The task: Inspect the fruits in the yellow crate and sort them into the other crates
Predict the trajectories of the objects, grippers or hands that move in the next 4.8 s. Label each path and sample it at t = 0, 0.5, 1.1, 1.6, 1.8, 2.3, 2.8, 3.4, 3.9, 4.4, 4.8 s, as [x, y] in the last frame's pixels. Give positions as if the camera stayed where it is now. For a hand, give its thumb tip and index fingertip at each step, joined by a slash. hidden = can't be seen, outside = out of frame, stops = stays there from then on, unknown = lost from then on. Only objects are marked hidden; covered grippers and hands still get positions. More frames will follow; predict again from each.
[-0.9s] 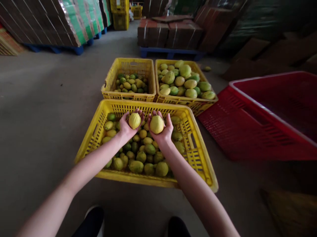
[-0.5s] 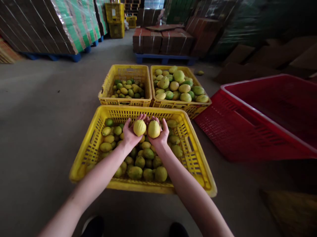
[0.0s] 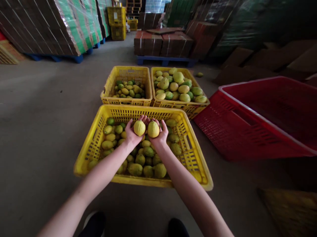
round yellow lemon: [139, 128] [140, 129] [137, 126] [137, 127] [136, 127] [134, 128] [138, 139] [156, 137] [177, 104] [175, 86] [173, 87]
plump yellow lemon: [154, 129] [153, 130] [154, 128] [152, 127] [151, 128] [147, 133] [137, 89] hidden hidden hidden hidden
left hand: [133, 119]/[142, 114] [135, 120]/[143, 115] [134, 120]/[139, 113] [134, 120]/[137, 113] [133, 120]/[136, 114] [131, 124]/[134, 121] [139, 133]/[136, 134] [150, 127]/[156, 126] [131, 142]/[131, 145] [130, 143]/[130, 142] [127, 144]/[128, 144]
right hand: [160, 120]/[156, 119] [162, 121]/[157, 124] [160, 121]/[155, 117] [158, 121]/[154, 116] [157, 120]/[153, 117] [149, 126]/[149, 125] [146, 94]/[144, 96] [155, 130]/[154, 132] [177, 97]/[178, 96] [164, 93]/[164, 89] [164, 104]/[166, 95]

